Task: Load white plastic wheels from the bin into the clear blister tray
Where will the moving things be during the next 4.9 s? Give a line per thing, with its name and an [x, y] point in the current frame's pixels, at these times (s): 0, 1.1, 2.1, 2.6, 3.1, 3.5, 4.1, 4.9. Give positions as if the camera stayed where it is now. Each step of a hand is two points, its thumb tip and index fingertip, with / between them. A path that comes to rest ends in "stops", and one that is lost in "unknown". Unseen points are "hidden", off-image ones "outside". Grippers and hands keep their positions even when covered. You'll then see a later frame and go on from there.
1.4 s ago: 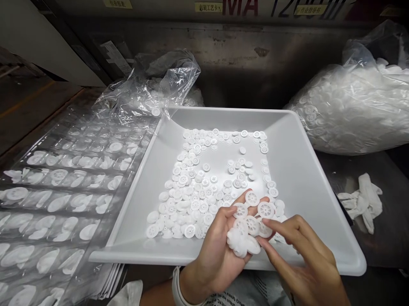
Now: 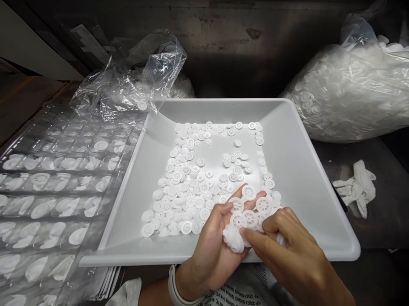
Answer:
right hand: [259, 238]/[243, 235] [269, 236]/[253, 227] [278, 238]/[265, 228] [281, 241]/[269, 236] [277, 250]/[270, 242] [264, 253]/[251, 243] unknown

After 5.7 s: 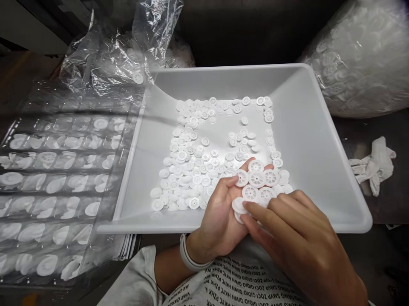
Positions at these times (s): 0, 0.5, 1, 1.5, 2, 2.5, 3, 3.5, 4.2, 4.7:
left hand: [241, 172]/[259, 156] [239, 175]/[256, 157] [247, 180]/[254, 157] [236, 173]/[257, 156] stops
right hand: [252, 218]/[246, 209] [252, 196]/[241, 185] [247, 223]/[243, 211] [246, 215]/[243, 210] [250, 207]/[246, 196] [249, 202]/[244, 192] [249, 202]/[242, 191] [250, 208]/[243, 193] [257, 225]/[244, 215] unknown

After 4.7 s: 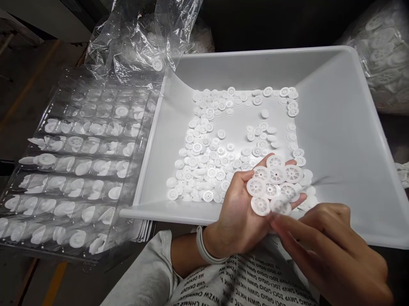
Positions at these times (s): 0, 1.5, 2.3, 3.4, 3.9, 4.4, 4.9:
handful of white plastic wheels: [273, 185] [281, 188] stops
left hand: [261, 169]/[286, 153] [264, 175]/[286, 154] [263, 173]/[284, 154] [266, 180]/[289, 158] [265, 180]/[291, 158] [270, 182]/[291, 157] [269, 177]/[288, 156]

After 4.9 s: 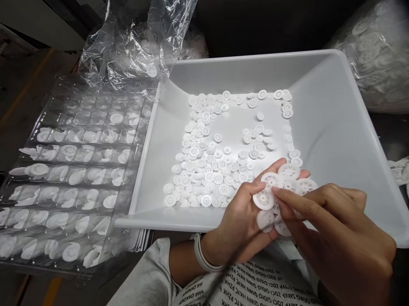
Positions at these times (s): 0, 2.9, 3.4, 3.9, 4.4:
left hand: [266, 181]/[285, 159] [255, 172]/[276, 155] [256, 173]/[280, 157] [257, 174]/[284, 155] [266, 176]/[302, 167]

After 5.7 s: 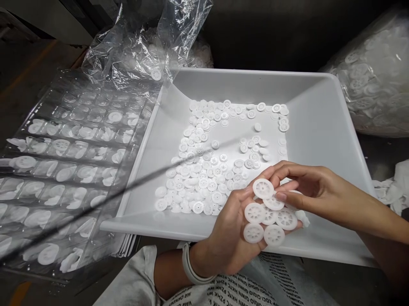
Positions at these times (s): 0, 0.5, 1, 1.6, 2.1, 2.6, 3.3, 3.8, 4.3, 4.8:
handful of white plastic wheels: [268, 213] [268, 215] [293, 209] [283, 204] [287, 208] [287, 212] [296, 217] [322, 241] [339, 248] [340, 236]
left hand: [252, 186]/[269, 168] [257, 184]/[279, 166] unknown
right hand: [274, 195]/[271, 196] [281, 192]/[287, 198] [307, 190]/[286, 157] [319, 186]/[306, 172] [333, 191]/[315, 191] [332, 187]/[319, 203] [335, 191]/[323, 207] [389, 205]/[363, 230] [405, 196]/[395, 226] [397, 191]/[381, 219]

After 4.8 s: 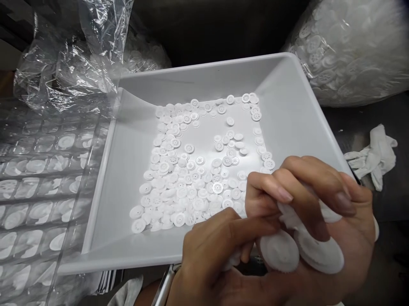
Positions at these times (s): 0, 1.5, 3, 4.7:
handful of white plastic wheels: [300, 241] [238, 210] [230, 216] hidden
left hand: [296, 283]/[282, 234] [223, 190]/[246, 182] [220, 199]/[231, 173] unknown
right hand: [352, 175]/[340, 212] [272, 211]/[264, 207] unknown

